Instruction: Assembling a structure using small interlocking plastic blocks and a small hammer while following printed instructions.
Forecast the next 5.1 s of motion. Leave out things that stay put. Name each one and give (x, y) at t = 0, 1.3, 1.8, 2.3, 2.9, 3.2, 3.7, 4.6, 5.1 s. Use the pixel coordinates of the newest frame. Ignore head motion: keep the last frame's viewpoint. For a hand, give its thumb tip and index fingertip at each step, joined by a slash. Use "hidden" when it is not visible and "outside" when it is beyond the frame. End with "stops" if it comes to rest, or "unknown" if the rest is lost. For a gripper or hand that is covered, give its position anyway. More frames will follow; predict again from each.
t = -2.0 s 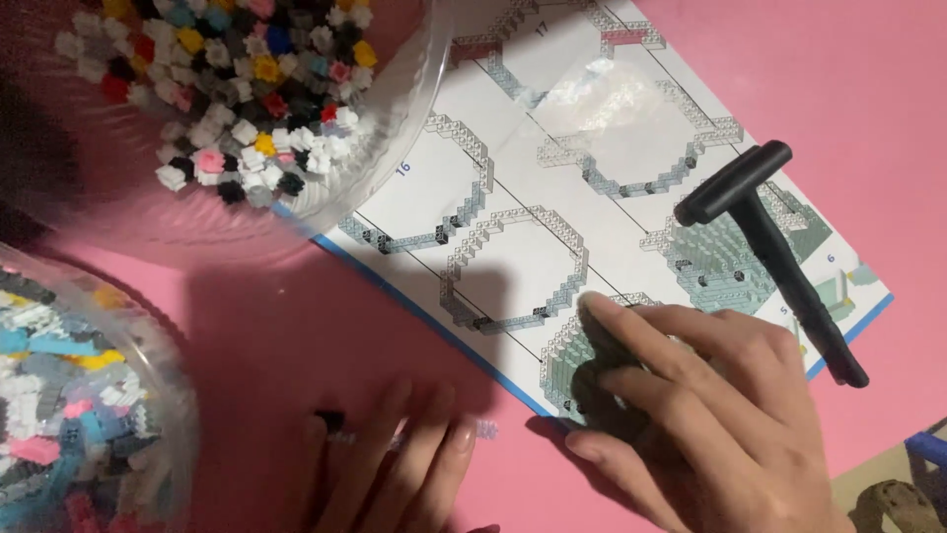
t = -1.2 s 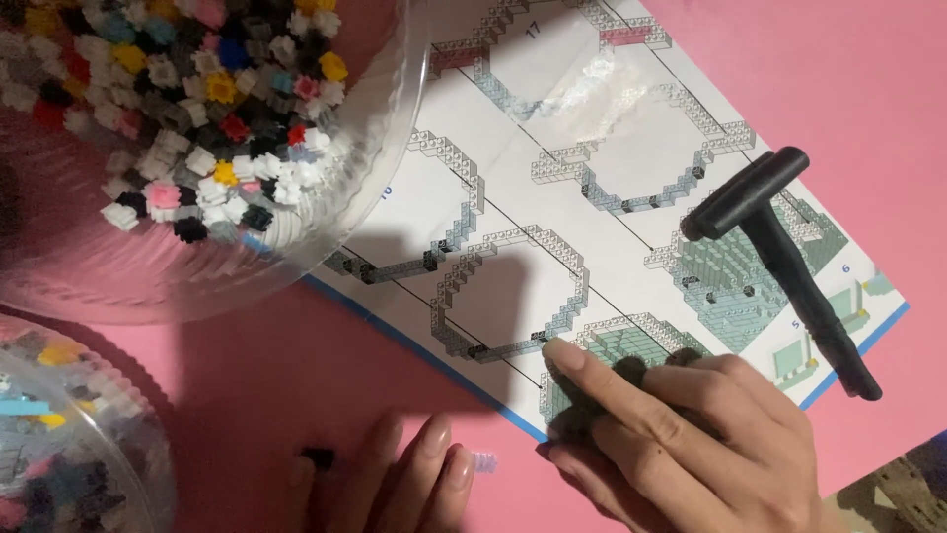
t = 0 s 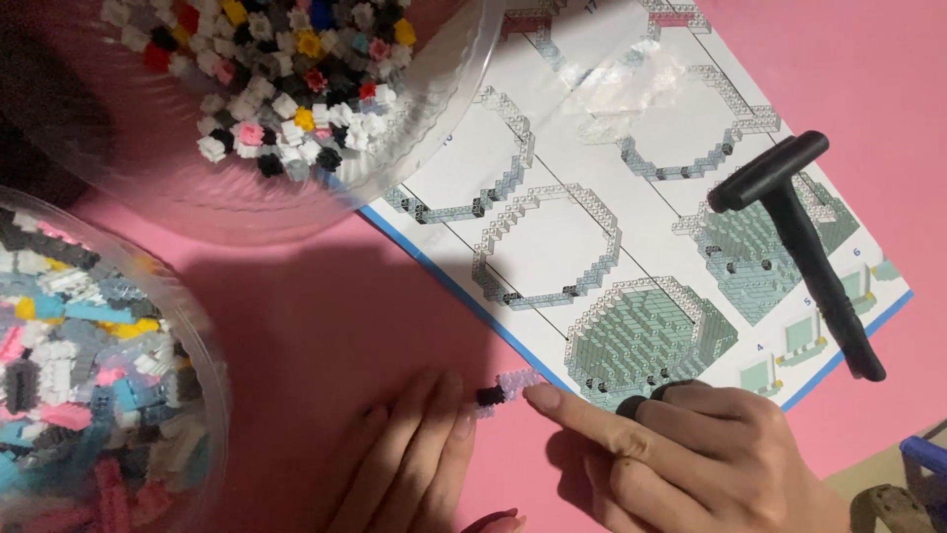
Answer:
left hand: (514, 519)/(468, 409) (453, 486)/(459, 412) unknown
right hand: (594, 432)/(677, 490) (640, 365)/(701, 435) (647, 359)/(698, 428) (653, 356)/(697, 431) (644, 390)/(662, 444) (561, 468)/(575, 457) (51, 391)/(28, 368) outside outside

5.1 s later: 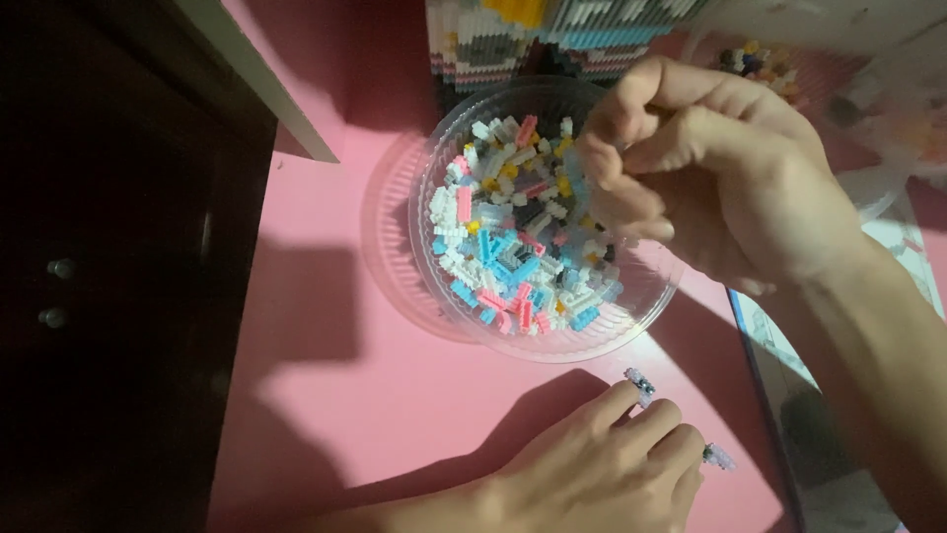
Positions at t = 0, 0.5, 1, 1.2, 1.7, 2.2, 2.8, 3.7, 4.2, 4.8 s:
lavender and black block strip: (673, 422) (673, 422) (673, 422) (673, 422) (673, 422) (673, 422) (673, 422) (676, 379) (648, 399) (679, 371)
left hand: (673, 448)/(653, 484) (671, 445)/(656, 479) (665, 448)/(652, 490) (674, 454)/(656, 489) (679, 454)/(653, 493) (683, 455)/(660, 492) (678, 454)/(657, 479) (709, 413)/(705, 388) (696, 409)/(678, 410) (701, 447)/(696, 398)
right hand: (642, 169)/(642, 149) (497, 274)/(479, 233) (470, 258)/(464, 231) (509, 210)/(510, 207) (666, 137)/(627, 147) (562, 227)/(572, 251) (504, 293)/(517, 277) (822, 424)/(829, 422) (754, 467)/(777, 492) (749, 488)/(751, 455)

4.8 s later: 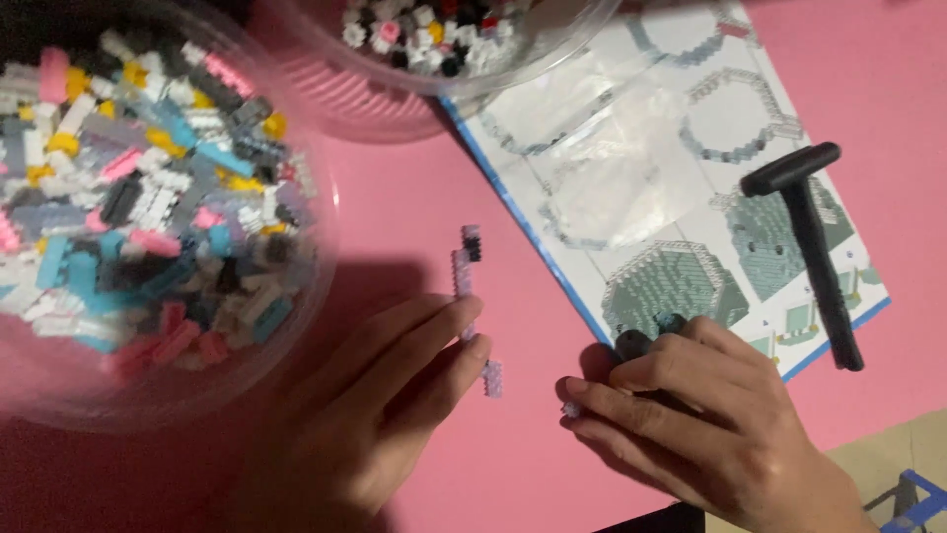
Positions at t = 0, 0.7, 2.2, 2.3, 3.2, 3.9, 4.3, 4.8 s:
small black hammer: (812, 249) (812, 249) (812, 249) (812, 249) (689, 461) (641, 464) (630, 464) (694, 480)
lavender and black block strip: (471, 314) (483, 334) (477, 338) (477, 339) (481, 339) (475, 346) stops
tiny translucent lavender block: (571, 407) (547, 409) (507, 401) (507, 401) (520, 408) (513, 415) stops
left hand: (462, 429)/(478, 351) (486, 415)/(484, 370) (483, 384)/(476, 363) (486, 382)/(476, 363) (487, 392)/(486, 372) (484, 392)/(484, 376) (481, 395)/(480, 378) (481, 399)/(477, 375)
right hand: (572, 426)/(565, 389) (535, 427)/(544, 394) (526, 430)/(522, 398) (526, 432)/(522, 399) (713, 478)/(723, 457) (672, 470)/(664, 450) (633, 445)/(639, 436) (708, 471)/(667, 441)

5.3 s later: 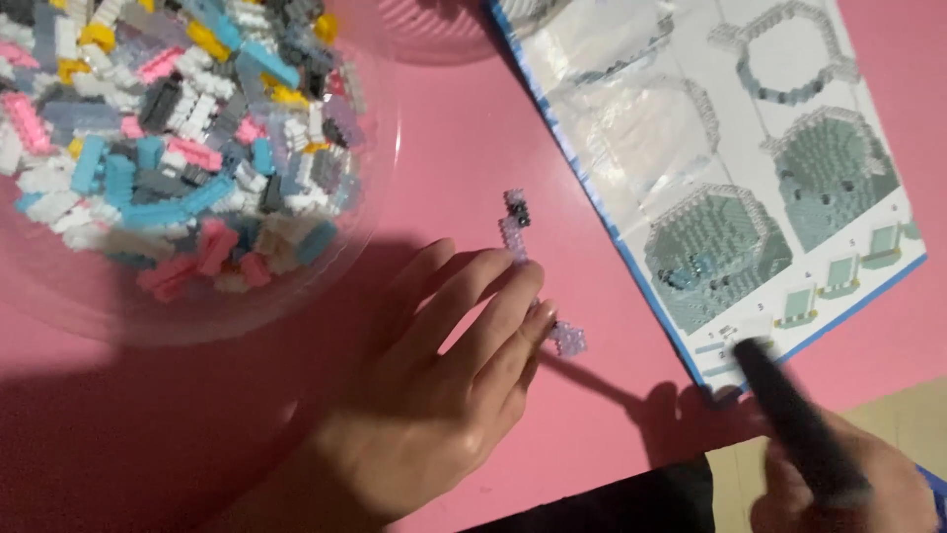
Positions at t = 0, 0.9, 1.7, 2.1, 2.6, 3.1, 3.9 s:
small black hammer: (805, 429) (735, 425) (934, 176) stops
lavender and black block strip: (530, 277) (532, 277) (528, 258) (540, 259) (537, 254) (541, 241) (537, 235)
tiny translucent lavender block: (577, 341) (580, 345) (584, 323) (593, 326) (589, 321) (595, 309) (593, 304)
left hand: (552, 324)/(540, 298) (552, 328)/(537, 309) (542, 340)/(549, 288) (548, 341)/(554, 291) (552, 331)/(554, 280) (553, 322)/(557, 278) (553, 317)/(550, 274)
right hand: (771, 491)/(782, 476) (727, 443)/(729, 413) (783, 294)/(831, 234) (763, 293)/(743, 264) (626, 384)/(642, 367) (619, 350)/(624, 318) (608, 353)/(621, 330)

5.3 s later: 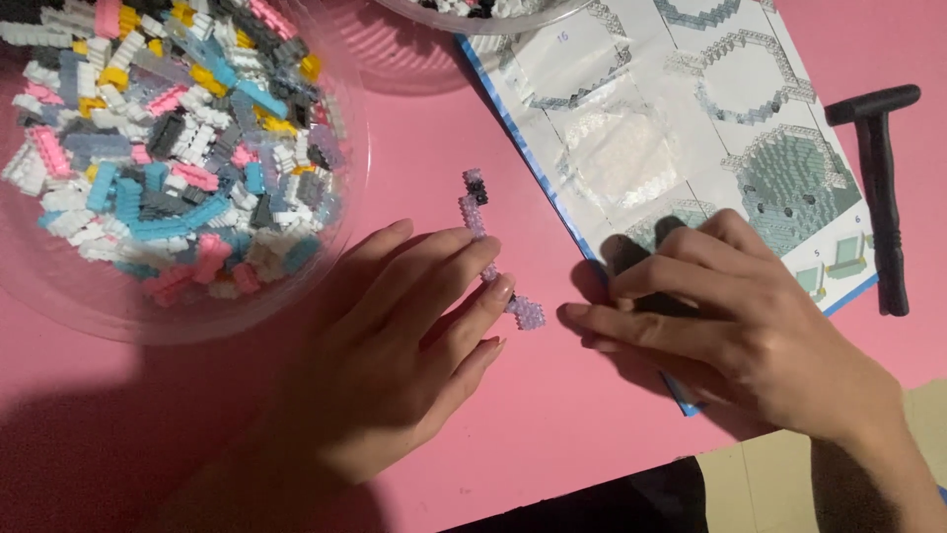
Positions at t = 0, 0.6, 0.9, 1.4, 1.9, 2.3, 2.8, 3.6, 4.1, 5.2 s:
small black hammer: (883, 192) (883, 192) (883, 192) (883, 192) (883, 192) (887, 197) (701, 405) (822, 226) (803, 190) (803, 190)
lavender and black block strip: (488, 259) (484, 261) (482, 259) (479, 265) (476, 271) (484, 276) (480, 277) (482, 275) (492, 262) (490, 257)
tiny translucent lavender block: (568, 321) (549, 322) (544, 322) (536, 323) (542, 328) (546, 332) (546, 332) (548, 330) (554, 322) (550, 316)
tiny translucent lavender block: hidden hidden hidden hidden hidden (633, 292) (633, 292) (633, 292) hidden (584, 335)
left hand: (504, 323)/(502, 287) (504, 330)/(496, 289) (502, 329)/(495, 288) (499, 322)/(493, 289) (498, 320)/(491, 295) (494, 330)/(499, 297) (501, 321)/(496, 295) (492, 328)/(498, 292) (501, 346)/(507, 288) (506, 335)/(505, 280)
right hand: (602, 338)/(570, 305) (560, 344)/(540, 303) (559, 338)/(535, 303) (531, 335)/(534, 319) (548, 335)/(538, 311) (903, 250)/(902, 254) (757, 420)/(737, 437) (891, 306)/(855, 307) (632, 298)/(637, 277) (573, 383)/(585, 310)

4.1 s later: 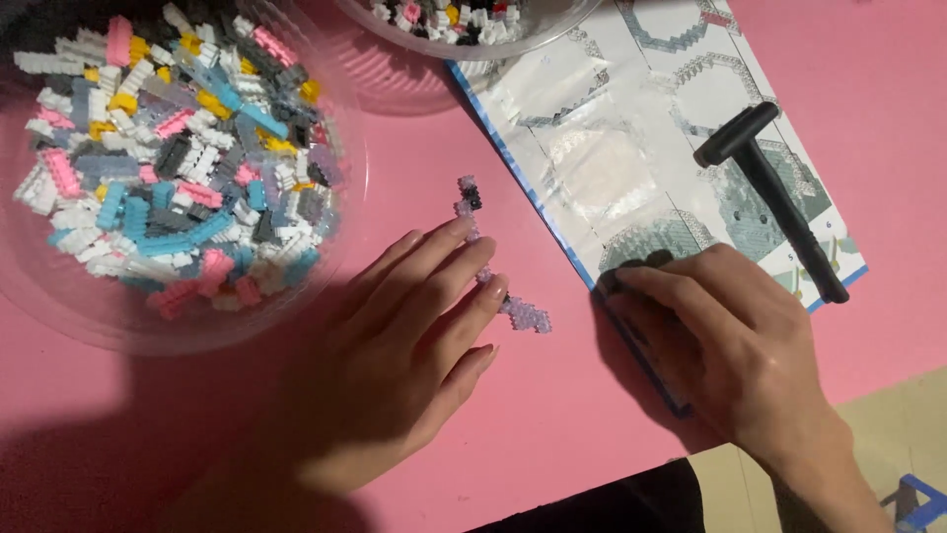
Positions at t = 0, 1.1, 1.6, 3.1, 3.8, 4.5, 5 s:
small black hammer: (775, 200) (775, 200) (775, 200) (775, 200) (773, 200) (714, 388) (720, 375)
tiny translucent lavender block: hidden (572, 333) (555, 320) (542, 322) (543, 338) (543, 335) (550, 331)
left hand: (494, 347)/(499, 290) (499, 336)/(496, 283) (497, 339)/(495, 282) (494, 325)/(491, 285) (492, 341)/(489, 291) stops
right hand: (616, 298)/(620, 278) (563, 381)/(573, 310) (567, 342)/(557, 304) (577, 337)/(556, 307) (804, 246)/(835, 222) (753, 406)/(726, 405) (776, 407)/(758, 384)

